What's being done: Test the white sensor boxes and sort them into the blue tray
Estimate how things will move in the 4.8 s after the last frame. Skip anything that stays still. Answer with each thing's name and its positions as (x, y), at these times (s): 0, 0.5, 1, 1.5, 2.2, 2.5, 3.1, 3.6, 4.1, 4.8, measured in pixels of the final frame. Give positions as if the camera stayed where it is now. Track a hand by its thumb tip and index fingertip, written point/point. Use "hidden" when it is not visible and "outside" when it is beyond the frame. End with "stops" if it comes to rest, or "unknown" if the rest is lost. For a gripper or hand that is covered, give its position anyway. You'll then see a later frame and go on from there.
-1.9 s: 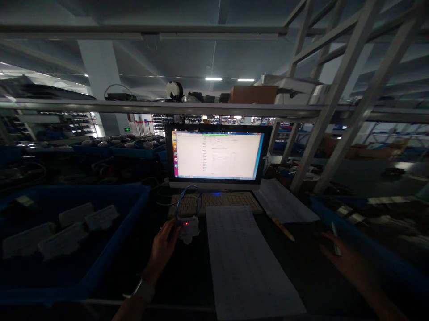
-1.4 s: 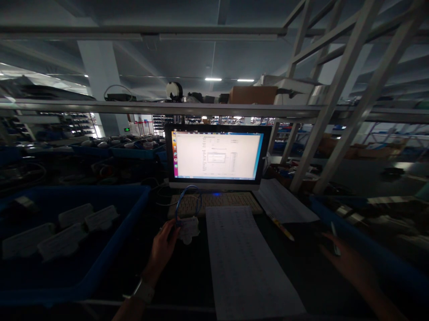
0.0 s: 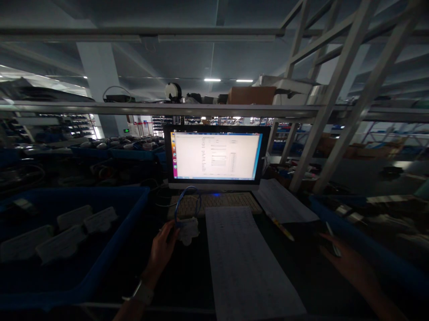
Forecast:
blue cable: (182, 194) (181, 195) (181, 195) (182, 194) (182, 195) (182, 195) (181, 193) (179, 181) (178, 182) (182, 191)
left hand: (177, 229)/(178, 223) (177, 229)/(179, 223) (178, 229)/(178, 223) (178, 229)/(179, 223) (177, 229)/(178, 224) (178, 230)/(178, 223) (177, 229)/(178, 223) (180, 221)/(179, 215) (180, 221)/(179, 215) (178, 228)/(179, 223)

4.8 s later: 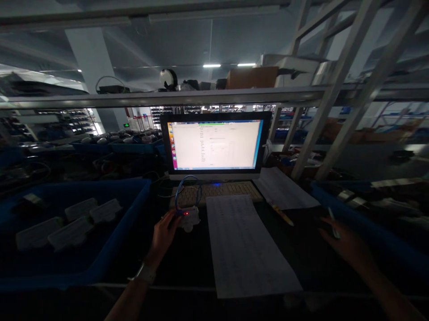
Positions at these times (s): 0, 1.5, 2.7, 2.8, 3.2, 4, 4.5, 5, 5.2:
white pen: (333, 224) (332, 223) (334, 223) (333, 221) (332, 222) (332, 221) (340, 221) (308, 205) (287, 203)
blue cable: (182, 182) (183, 184) (183, 184) (183, 184) (182, 184) (182, 185) (149, 187) stops
left hand: (179, 217)/(180, 212) (179, 218)/(180, 212) (179, 218)/(180, 212) (179, 218)/(180, 212) (179, 218)/(180, 212) (179, 218)/(180, 213) (164, 212)/(161, 209) stops
right hand: (319, 227)/(318, 220) (319, 228)/(315, 220) (318, 226)/(317, 219) (319, 226)/(317, 218) (319, 226)/(317, 219) (318, 226)/(317, 218) (321, 224)/(326, 213) (311, 204)/(303, 202) (296, 200)/(293, 202)

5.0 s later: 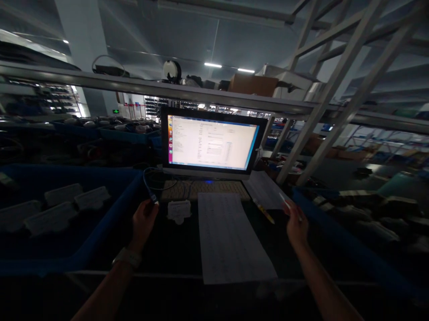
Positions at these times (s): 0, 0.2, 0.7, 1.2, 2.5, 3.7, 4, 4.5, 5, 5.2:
white pen: (290, 206) (271, 204) (278, 202) (270, 201) (278, 201) (265, 203) (268, 205) (265, 233) (256, 265) (250, 253)
long printed paper sheet: (231, 235) (231, 235) (231, 235) (231, 235) (231, 235) (231, 235) (231, 235) (231, 235) (226, 224) (220, 214)
right hand: (292, 206)/(285, 204) (279, 202)/(276, 204) (296, 211)/(283, 203) (291, 207)/(274, 201) (287, 205)/(275, 202) (283, 205)/(272, 200) (274, 205)/(268, 202) (253, 236)/(250, 229) (251, 279)/(243, 258) (244, 263)/(237, 245)

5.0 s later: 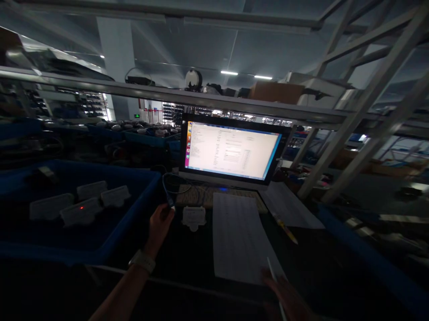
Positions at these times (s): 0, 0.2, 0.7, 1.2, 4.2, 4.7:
white pen: (276, 288) (269, 273) (276, 251) (265, 247) outside (350, 243)
white sensor box: (194, 218) (194, 218) (194, 218) (194, 218) outside hidden
long printed paper sheet: (242, 236) (236, 224) stops
right hand: (270, 304)/(261, 278) (262, 283)/(254, 261) (278, 244)/(264, 242) (249, 247)/(254, 255) outside unknown

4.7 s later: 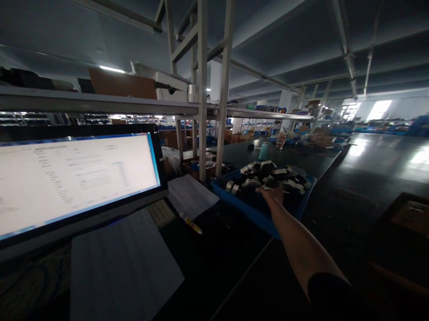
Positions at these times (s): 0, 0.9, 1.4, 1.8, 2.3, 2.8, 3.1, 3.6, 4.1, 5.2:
white pen: (225, 214) outside (146, 261) (181, 233) (187, 231) (183, 222) (177, 220) hidden hidden (181, 227)

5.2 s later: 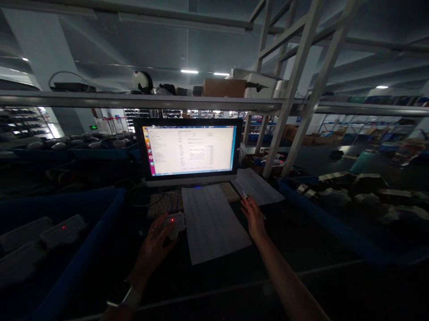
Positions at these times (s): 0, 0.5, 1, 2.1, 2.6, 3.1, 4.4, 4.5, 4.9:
white pen: (251, 204) (240, 206) (251, 199) (251, 199) (251, 200) (250, 207) (255, 206) (265, 207) (289, 209)
left hand: (174, 236)/(174, 223) (174, 237)/(175, 223) (175, 237)/(174, 224) (175, 237)/(175, 224) (138, 226)/(136, 236) (148, 225)/(141, 235) (165, 222)/(164, 216) stops
right hand: (247, 202)/(246, 197) (249, 205)/(252, 207) (261, 203)/(252, 199) (259, 200)/(251, 198) (259, 200)/(251, 198) (249, 202)/(252, 209) (256, 203)/(251, 198) (266, 200)/(260, 196) (275, 212)/(280, 204)

